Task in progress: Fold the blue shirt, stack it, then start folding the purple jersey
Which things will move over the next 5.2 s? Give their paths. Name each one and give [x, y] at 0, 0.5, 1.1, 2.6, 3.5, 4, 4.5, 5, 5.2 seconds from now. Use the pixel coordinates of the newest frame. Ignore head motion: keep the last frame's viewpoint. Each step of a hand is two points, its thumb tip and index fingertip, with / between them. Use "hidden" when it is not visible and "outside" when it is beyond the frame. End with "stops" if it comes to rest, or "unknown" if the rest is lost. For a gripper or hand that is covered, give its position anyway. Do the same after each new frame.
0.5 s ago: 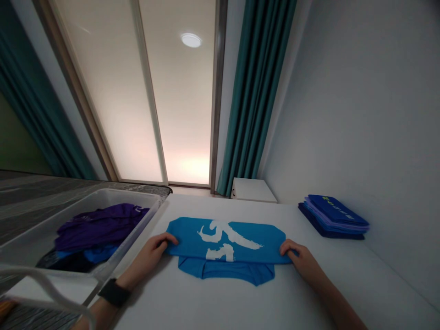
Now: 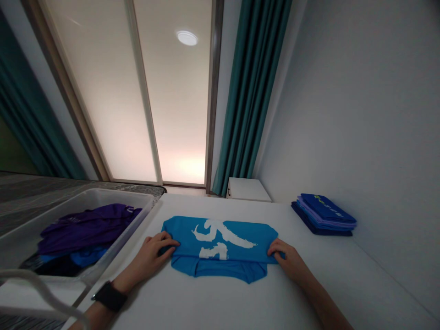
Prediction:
bright blue T-shirt: [220, 246] [219, 243] [219, 242] [231, 234] [227, 229] [220, 229] [226, 228] stops
left hand: [174, 248]/[179, 245] [165, 236]/[173, 238] [174, 243]/[177, 247] [186, 246]/[190, 249] [183, 226]/[189, 221] [177, 221]/[179, 213] [190, 219]/[192, 215] stops
right hand: [275, 254]/[269, 257] [275, 249]/[271, 253] [274, 251]/[269, 255] [233, 240]/[231, 225] [201, 246]/[200, 231] [196, 217]/[198, 223] [199, 210]/[200, 216] [196, 213]/[194, 215] [192, 219]/[192, 220]

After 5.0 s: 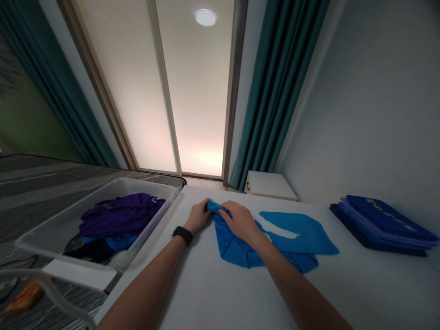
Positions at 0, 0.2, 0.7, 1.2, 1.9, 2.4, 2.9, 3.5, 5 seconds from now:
left hand: [211, 211]/[215, 207] [210, 211]/[214, 207] [205, 201]/[208, 204] [207, 208]/[210, 207] [232, 230]/[229, 214] [224, 227]/[224, 212] [241, 251]/[246, 231] [227, 261]/[223, 267] [272, 278]/[274, 270]
right hand: [220, 209]/[218, 211] [217, 215]/[216, 216] [215, 226]/[210, 219] [214, 229]/[213, 214] [239, 224]/[242, 211] [250, 228]/[253, 215] [254, 229]/[255, 215] [256, 230]/[255, 216] [273, 239]/[266, 227]

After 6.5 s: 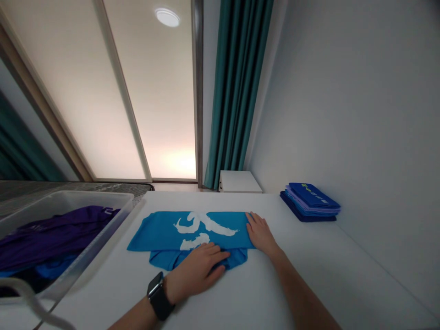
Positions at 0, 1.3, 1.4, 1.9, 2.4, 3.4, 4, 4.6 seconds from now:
bright blue T-shirt: [199, 237] [194, 239] [195, 238] [196, 239] [195, 240] [184, 237] stops
left hand: [224, 268]/[233, 259] [259, 253]/[260, 248] [255, 246]/[259, 244] [237, 197]/[240, 199] [243, 259]/[248, 255] [241, 262]/[245, 257] [235, 259]/[233, 258] [211, 228]/[215, 228]
right hand: [248, 224]/[246, 214] [257, 212]/[250, 210] [259, 212]/[252, 209] [253, 213]/[247, 209] [248, 215]/[243, 212] [241, 215]/[238, 215] [232, 224]/[226, 215] [241, 221]/[238, 212]

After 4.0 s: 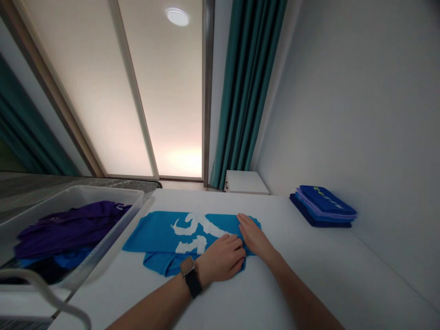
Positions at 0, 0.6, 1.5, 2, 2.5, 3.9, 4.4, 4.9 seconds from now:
bright blue T-shirt: [195, 238] [195, 238] [209, 233] [216, 182] [216, 207] [217, 223] [220, 234] [224, 242]
left hand: [243, 261]/[242, 260] [220, 228]/[223, 229] [173, 218]/[172, 216] [179, 183]/[180, 183] [176, 216]/[180, 214] [212, 221]/[215, 211] [215, 236]/[217, 221] [218, 246]/[219, 228]
right hand: [240, 225]/[234, 216] [249, 222]/[245, 213] [255, 219]/[253, 219] [264, 185]/[261, 184] [262, 219]/[256, 217] [221, 221]/[222, 210] [223, 233]/[225, 219] [227, 241]/[227, 224]

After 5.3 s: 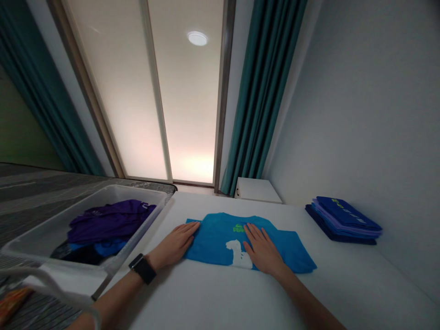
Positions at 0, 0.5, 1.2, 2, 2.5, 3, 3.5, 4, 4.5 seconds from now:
bright blue T-shirt: [241, 243] [241, 243] [242, 244] [243, 245] [244, 245] [241, 244] [241, 244] [239, 243] [232, 239]
left hand: [193, 236]/[202, 224] [180, 241]/[189, 233] [185, 248]/[183, 253] [182, 248]/[192, 235] stops
right hand: [243, 241]/[243, 226] [226, 224]/[221, 218] [207, 218]/[201, 215] [211, 216]/[211, 215] [216, 212]/[210, 209] [204, 220]/[200, 224] [207, 217]/[203, 216] [208, 214]/[204, 210] [191, 258]/[186, 238]

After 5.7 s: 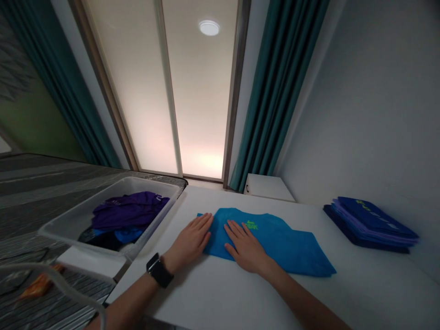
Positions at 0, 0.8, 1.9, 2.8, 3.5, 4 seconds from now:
left hand: [209, 233]/[215, 218] [205, 233]/[206, 216] [253, 240]/[259, 230] [283, 235]/[283, 235] [278, 227]/[276, 225] [271, 221]/[275, 214]
right hand: [224, 245]/[224, 226] [233, 243]/[234, 225] [302, 242]/[288, 235] [306, 258]/[303, 264] stops

